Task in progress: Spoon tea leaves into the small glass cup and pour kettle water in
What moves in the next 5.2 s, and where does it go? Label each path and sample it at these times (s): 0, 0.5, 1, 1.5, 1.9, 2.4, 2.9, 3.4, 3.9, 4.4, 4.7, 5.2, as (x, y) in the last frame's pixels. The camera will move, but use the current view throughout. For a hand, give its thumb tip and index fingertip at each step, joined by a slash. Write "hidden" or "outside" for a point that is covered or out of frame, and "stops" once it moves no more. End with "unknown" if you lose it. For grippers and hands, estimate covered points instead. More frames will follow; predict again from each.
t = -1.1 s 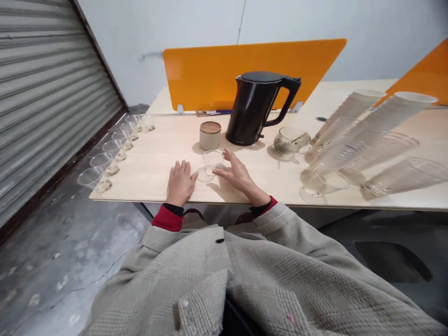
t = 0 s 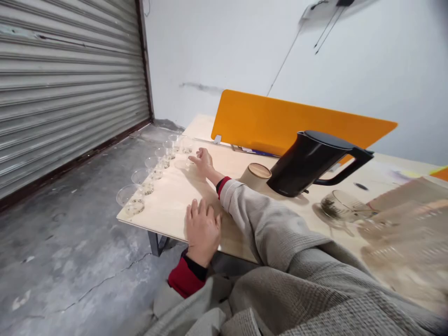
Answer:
clear plastic cup: (194, 159) (186, 154) (183, 152) (184, 153) (188, 148) stops
clear plastic cup: (387, 269) (387, 269) (387, 269) (387, 269) (387, 269) (387, 269) (394, 275) (335, 230) (252, 198) (259, 197) (261, 197) (264, 197)
round wooden lid: (260, 171) (260, 171) (260, 171) (260, 171) (260, 171) (260, 171) (260, 171) (260, 171) (260, 171) (260, 171) (260, 171) (253, 164)
right hand: (188, 157)/(197, 150) (184, 154)/(191, 150) (183, 154)/(189, 151) (183, 155)/(189, 152) (187, 162)/(193, 152) outside/(438, 248) (412, 277)/(403, 281) (352, 239)/(338, 242) (258, 201)/(253, 206) (262, 200)/(255, 205) (262, 204)/(255, 197) (245, 171)/(249, 155)

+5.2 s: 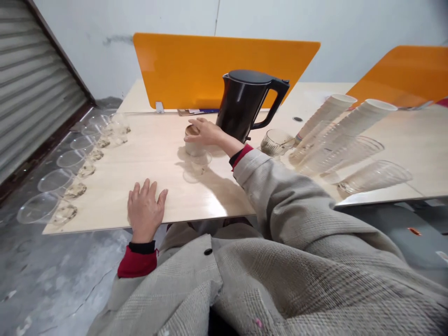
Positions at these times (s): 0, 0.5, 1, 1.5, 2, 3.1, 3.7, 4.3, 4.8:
beige ceramic tea canister: (195, 143) (208, 125) (198, 189) (199, 187) (206, 186) stops
round wooden lid: (193, 130) (211, 110) (206, 180) (204, 180) (243, 166) (250, 177) stops
long golden spoon: (283, 144) (283, 144) (283, 144) (283, 144) (283, 144) (280, 140) (289, 128) (227, 186) (235, 167)
left hand: (163, 190)/(157, 183) (163, 190)/(157, 183) (205, 203)/(189, 175) (214, 197)/(199, 172) (215, 199)/(195, 173) (212, 199)/(193, 173) (214, 200)/(193, 173) stops
right hand: (185, 140)/(187, 121) (202, 123)/(203, 98) (195, 192)/(194, 165) (191, 188)/(194, 167) (234, 167)/(237, 152) (291, 131)/(281, 136) (316, 130)/(299, 132) (229, 184)/(223, 189) (256, 156)/(249, 162)

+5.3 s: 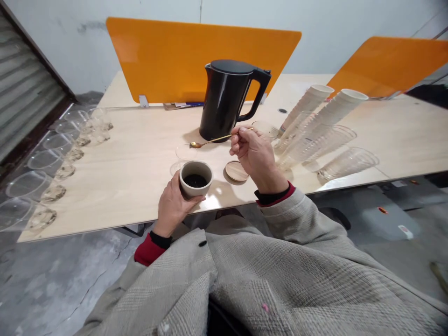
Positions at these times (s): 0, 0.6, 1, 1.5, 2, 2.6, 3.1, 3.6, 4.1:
beige ceramic tea canister: (195, 181) (195, 181) (194, 180) (194, 180) (196, 183) (191, 186) (189, 184) (163, 167) (174, 131)
round wooden lid: (236, 172) (236, 172) (236, 172) (236, 172) (234, 168) (195, 177) (191, 178) (156, 157) (171, 117)
long golden spoon: (212, 141) (205, 141) (267, 124) (266, 135) stops
left hand: (204, 195)/(183, 169) (204, 196)/(183, 170) (202, 194)/(180, 169) (201, 195)/(180, 169) (203, 197)/(182, 171) (204, 198)/(184, 170) (201, 196)/(184, 169) (174, 180)/(144, 158) (179, 136)/(164, 122)
right hand: (238, 121)/(234, 132) (225, 121)/(221, 134) (280, 118)/(270, 125) (262, 139)/(267, 133) (223, 174)/(227, 160) (181, 189)/(179, 164) (175, 192)/(175, 169) (212, 158)/(211, 141) (181, 168)/(183, 141)

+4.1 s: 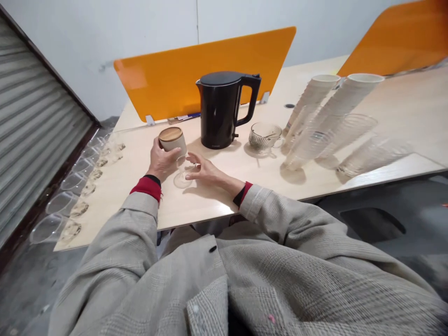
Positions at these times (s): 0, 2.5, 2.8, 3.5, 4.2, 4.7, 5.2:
beige ceramic tea canister: (174, 146) (182, 150) stops
round wooden lid: (170, 133) (180, 139) stops
black electric kettle: (219, 110) hidden (240, 141) (248, 179) (244, 180) (241, 177) (242, 174)
left hand: (180, 149)/(166, 137) (170, 192)/(163, 180) (180, 201)/(178, 189) (235, 201)/(229, 183) (227, 193)/(228, 183) (222, 192)/(228, 183) (224, 190)/(228, 182)

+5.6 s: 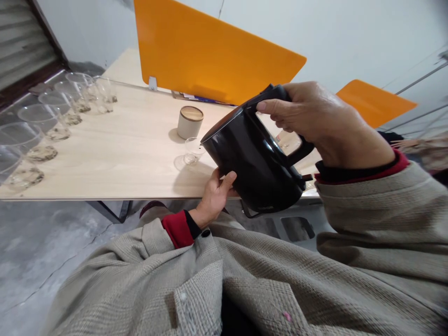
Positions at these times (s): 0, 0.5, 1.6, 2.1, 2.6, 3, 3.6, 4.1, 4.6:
black electric kettle: (252, 159) (256, 159) (238, 108) (236, 104) (234, 101) (235, 101) (240, 99) stops
left hand: (237, 168)/(234, 166) (243, 170)/(234, 164) (159, 155)/(155, 149) (157, 151)/(157, 150) (157, 152)/(157, 151) (159, 152)/(158, 150) (163, 148)/(160, 143) (186, 163)/(184, 143) (178, 159)/(172, 142)
right hand: (260, 106)/(269, 116) (283, 107)/(294, 117) (269, 88)/(265, 96) unknown

